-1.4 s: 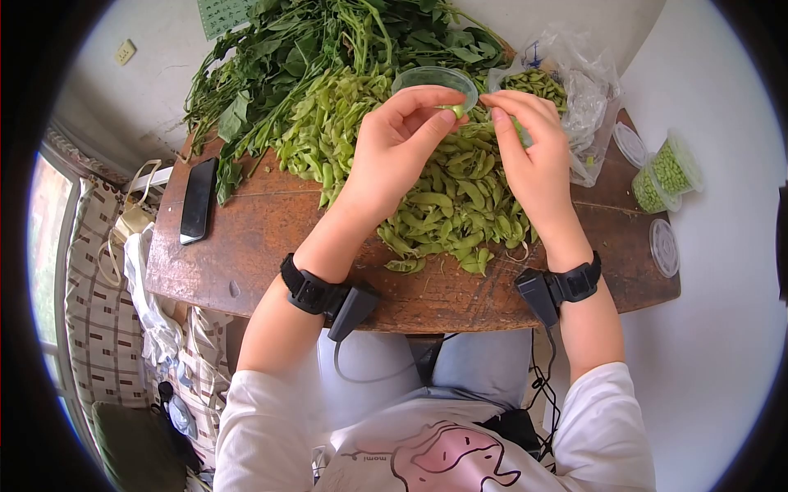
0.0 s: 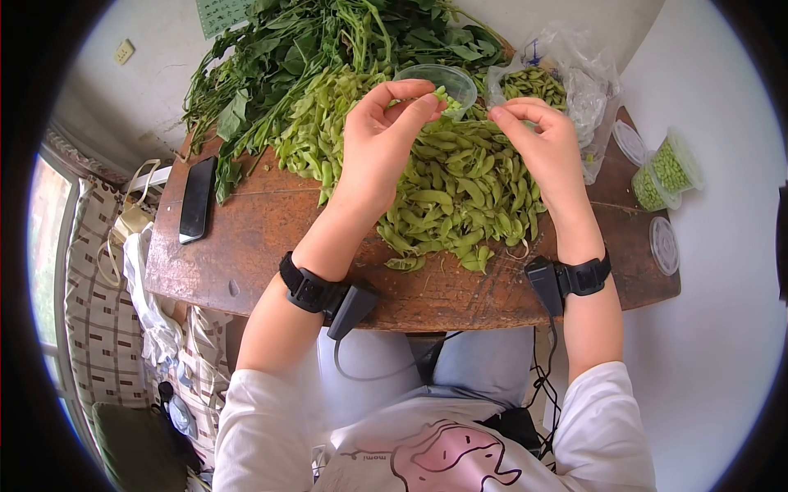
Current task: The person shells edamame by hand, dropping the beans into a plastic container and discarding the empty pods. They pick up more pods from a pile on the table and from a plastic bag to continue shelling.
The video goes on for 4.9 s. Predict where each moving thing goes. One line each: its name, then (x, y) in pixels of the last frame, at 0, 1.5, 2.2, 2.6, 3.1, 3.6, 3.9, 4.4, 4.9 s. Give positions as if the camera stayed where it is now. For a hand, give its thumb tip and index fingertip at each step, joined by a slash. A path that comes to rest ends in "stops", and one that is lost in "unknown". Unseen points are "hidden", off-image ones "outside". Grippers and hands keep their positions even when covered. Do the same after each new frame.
right hand: (497, 113)/(496, 112) (519, 131)/(517, 128) (521, 147)/(526, 144) (519, 142)/(525, 140) (519, 116)/(526, 111) (529, 125)/(514, 120) (538, 124)/(521, 127) (542, 125)/(513, 118) (536, 126)/(527, 125)

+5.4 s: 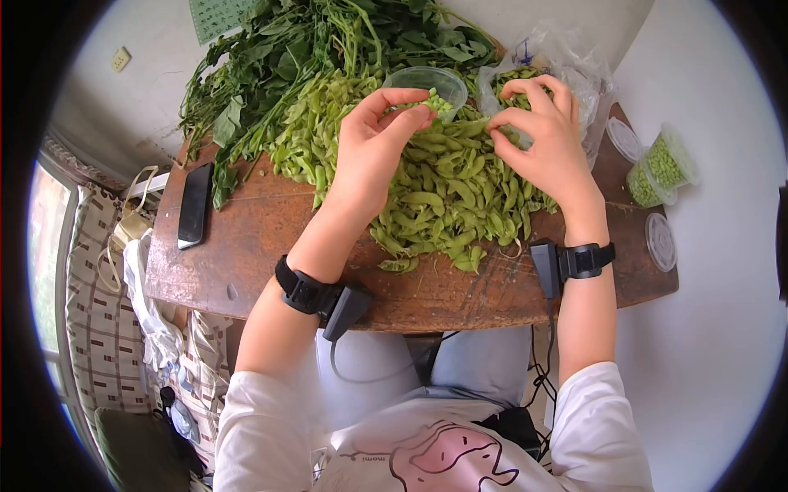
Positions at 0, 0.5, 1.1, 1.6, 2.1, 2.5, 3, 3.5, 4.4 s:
shelled green edamame bean: (430, 102) (435, 103) (434, 105) (435, 105) (435, 105) (441, 106) (458, 119) stops
right hand: (503, 131)/(506, 133) (499, 113)/(485, 73) (500, 120)/(481, 86) (483, 128)/(471, 101) (479, 126)/(475, 85) (478, 122)/(479, 105) (469, 126)/(472, 118) stops

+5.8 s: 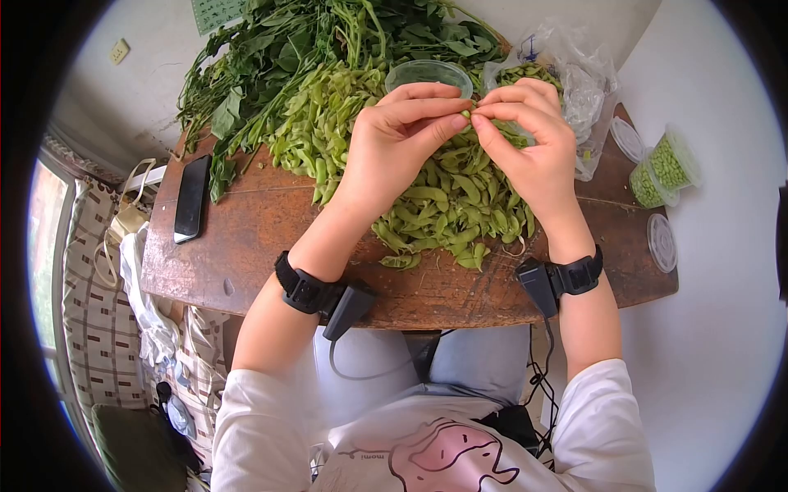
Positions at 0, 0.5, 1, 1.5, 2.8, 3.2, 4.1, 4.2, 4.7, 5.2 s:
shelled green edamame bean: (467, 114) (459, 107) (454, 106) (436, 95) (449, 105) (451, 106) (458, 109) (459, 108) stops
left hand: (459, 122)/(464, 104) (451, 108)/(461, 94) (447, 107)/(456, 89) (432, 94)/(436, 82) (444, 106)/(451, 89) (445, 105)/(451, 88) (451, 110)/(455, 94) (451, 110)/(455, 94) (457, 116)/(462, 101) (454, 113)/(461, 101)
right hand: (477, 122)/(484, 116) (478, 118)/(483, 113) (483, 115)/(487, 111) (475, 137)/(477, 133) (481, 116)/(483, 104) (479, 113)/(485, 100) (474, 123)/(479, 113) (474, 118)/(478, 106) stops

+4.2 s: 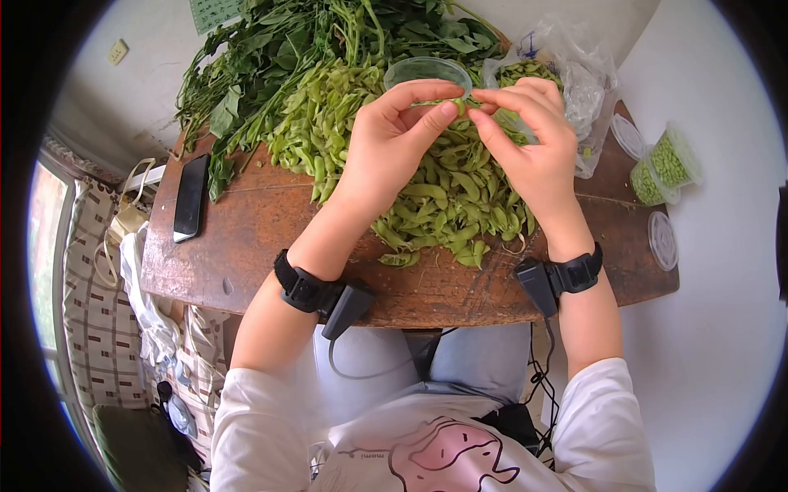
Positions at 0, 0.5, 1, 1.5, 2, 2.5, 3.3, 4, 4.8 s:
shelled green edamame bean: (459, 106) (466, 109) (465, 106) (407, 76) hidden hidden hidden hidden hidden
left hand: (451, 108)/(455, 92) (457, 113)/(462, 98) (454, 111)/(461, 98) (401, 83)/(396, 70) (413, 77)/(419, 67) (435, 106)/(437, 93) (446, 127)/(442, 76) (442, 127)/(440, 85) (440, 118)/(433, 77)
right hand: (474, 116)/(478, 104) (475, 116)/(478, 108) (474, 112)/(477, 103) (484, 110)/(487, 102) (459, 134)/(468, 127) (461, 132)/(461, 113) (464, 134)/(466, 121) (461, 136)/(463, 128) (466, 125)/(464, 119)

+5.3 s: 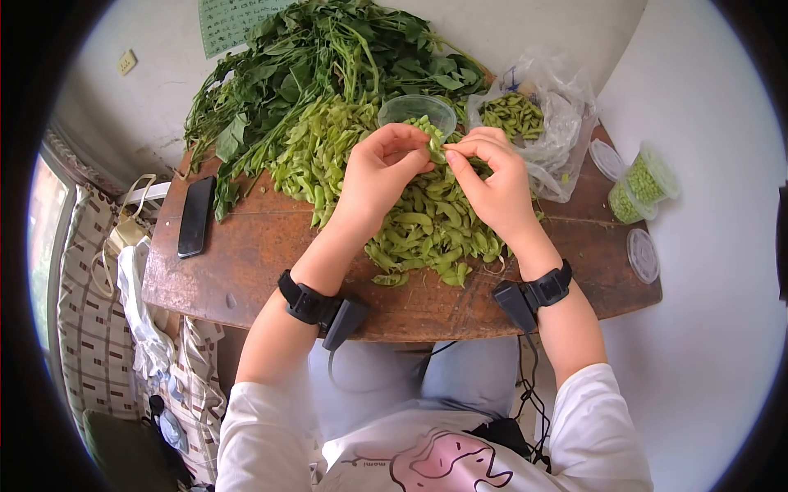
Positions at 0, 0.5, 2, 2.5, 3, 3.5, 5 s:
left hand: (426, 153)/(425, 138) (429, 148)/(426, 140) (433, 149)/(413, 114) (438, 156)/(430, 125) (442, 158)/(444, 139) (426, 142)/(425, 117) (435, 157)/(437, 140)
right hand: (449, 158)/(451, 152) (452, 160)/(453, 152) (452, 153)/(451, 136) (455, 157)/(460, 149) stops

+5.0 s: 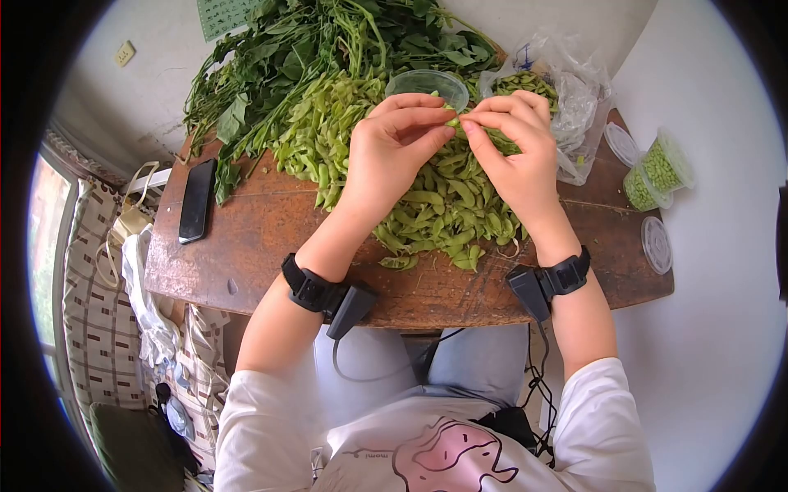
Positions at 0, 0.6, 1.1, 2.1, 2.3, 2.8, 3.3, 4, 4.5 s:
right hand: (469, 128)/(473, 122) (469, 129)/(476, 124) (474, 123)/(477, 106) (460, 132)/(466, 119) (467, 128)/(471, 114) (465, 137)/(475, 130) (473, 124)/(482, 115) (469, 130)/(474, 122) (469, 134)/(478, 127)

